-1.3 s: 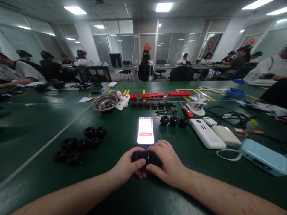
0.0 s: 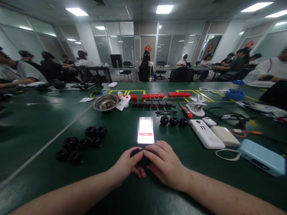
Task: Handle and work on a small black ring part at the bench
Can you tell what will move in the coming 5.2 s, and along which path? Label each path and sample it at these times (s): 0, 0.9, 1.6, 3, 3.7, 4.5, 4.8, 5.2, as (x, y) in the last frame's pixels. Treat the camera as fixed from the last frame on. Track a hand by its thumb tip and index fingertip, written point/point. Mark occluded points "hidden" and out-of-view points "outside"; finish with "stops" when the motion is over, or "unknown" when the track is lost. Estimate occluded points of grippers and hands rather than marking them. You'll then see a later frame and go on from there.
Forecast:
left hand: (144, 151)/(145, 152) (148, 158)/(146, 152) (142, 148)/(145, 153) (146, 155)/(145, 152) (147, 158)/(145, 153) (143, 150)/(146, 154) (147, 157)/(145, 153) (144, 151)/(145, 152)
right hand: (149, 165)/(143, 154) (146, 168)/(146, 155) (148, 167)/(144, 154) (149, 167)/(147, 149) (148, 164)/(148, 153) (149, 166)/(143, 152) (148, 165)/(147, 152) (149, 166)/(143, 150)

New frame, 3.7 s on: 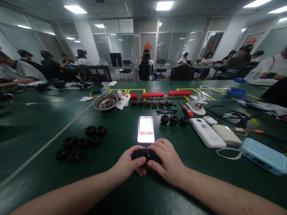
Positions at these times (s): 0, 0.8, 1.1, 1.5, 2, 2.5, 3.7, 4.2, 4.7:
left hand: (148, 158)/(146, 152) (143, 149)/(146, 153) (147, 156)/(145, 152) (144, 150)/(146, 151) stops

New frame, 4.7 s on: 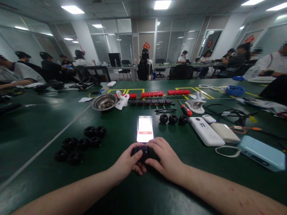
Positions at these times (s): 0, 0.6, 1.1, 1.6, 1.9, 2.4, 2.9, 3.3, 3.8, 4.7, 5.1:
left hand: (144, 149)/(144, 147) (143, 147)/(145, 150) (143, 150)/(145, 152) (144, 149)/(145, 150) (145, 150)/(145, 151) (143, 150)/(145, 151) (145, 150)/(146, 153) (144, 153)/(145, 149) (147, 156)/(145, 146) (145, 152)/(144, 148) (144, 153)/(142, 142)
right hand: (146, 159)/(145, 148) (146, 166)/(142, 149) (146, 167)/(143, 149) (145, 163)/(145, 150) (146, 167)/(146, 147) (148, 166)/(145, 148) (147, 168)/(144, 155) (146, 166)/(147, 152) (148, 157)/(148, 150) (146, 168)/(145, 147) (149, 157)/(147, 146)

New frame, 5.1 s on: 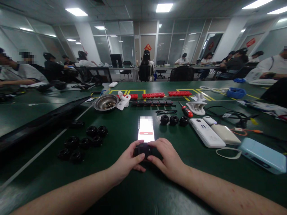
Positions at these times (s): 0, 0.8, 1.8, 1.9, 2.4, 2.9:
black round ring part: (145, 152) (144, 155) (144, 156) (143, 156) (145, 166) (169, 185)
left hand: (145, 153)/(143, 142) (145, 152)/(145, 149) (139, 146)/(146, 150) (137, 147)/(146, 150) (153, 178)/(151, 157) (154, 206)/(157, 166)
right hand: (150, 157)/(148, 146) (148, 166)/(146, 148) (148, 163)/(144, 147) (150, 166)/(144, 149) (150, 174)/(140, 152) (172, 193)/(159, 171)

